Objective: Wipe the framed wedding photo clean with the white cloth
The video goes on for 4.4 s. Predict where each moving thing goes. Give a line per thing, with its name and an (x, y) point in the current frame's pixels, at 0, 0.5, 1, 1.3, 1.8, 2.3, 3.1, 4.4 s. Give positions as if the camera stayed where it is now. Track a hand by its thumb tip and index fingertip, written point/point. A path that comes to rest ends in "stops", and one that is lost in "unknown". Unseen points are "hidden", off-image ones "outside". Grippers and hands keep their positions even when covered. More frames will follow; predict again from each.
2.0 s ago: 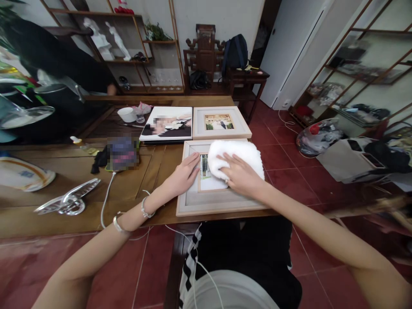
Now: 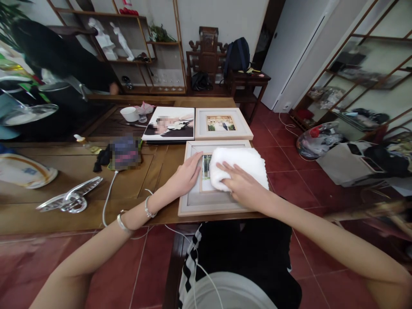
white fluffy cloth: (239, 169) (218, 158) (219, 190) (240, 187) (273, 179) (270, 122) (255, 148) (222, 182)
left hand: (200, 167)/(204, 153) (200, 164)/(198, 144) (196, 158)/(200, 151) (200, 163)/(203, 157) (203, 167)/(205, 162) (204, 172)/(206, 163) (207, 177)/(206, 159) unknown
right hand: (236, 188)/(220, 185) (202, 176)/(193, 169) (208, 221)/(203, 218) (232, 213)/(223, 213) (277, 205)/(263, 212) (273, 150)/(260, 146) (253, 159)/(244, 164) (226, 202)/(216, 209)

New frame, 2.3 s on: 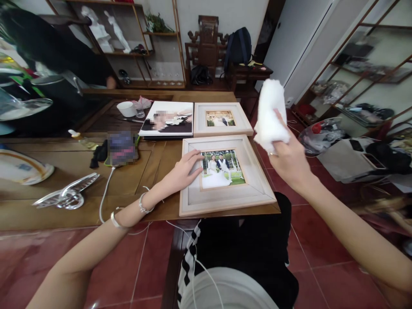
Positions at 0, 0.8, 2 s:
white fluffy cloth: (271, 116) (256, 144) (221, 178)
right hand: (274, 146)/(261, 142) (253, 155)/(243, 160) (224, 199)/(215, 206)

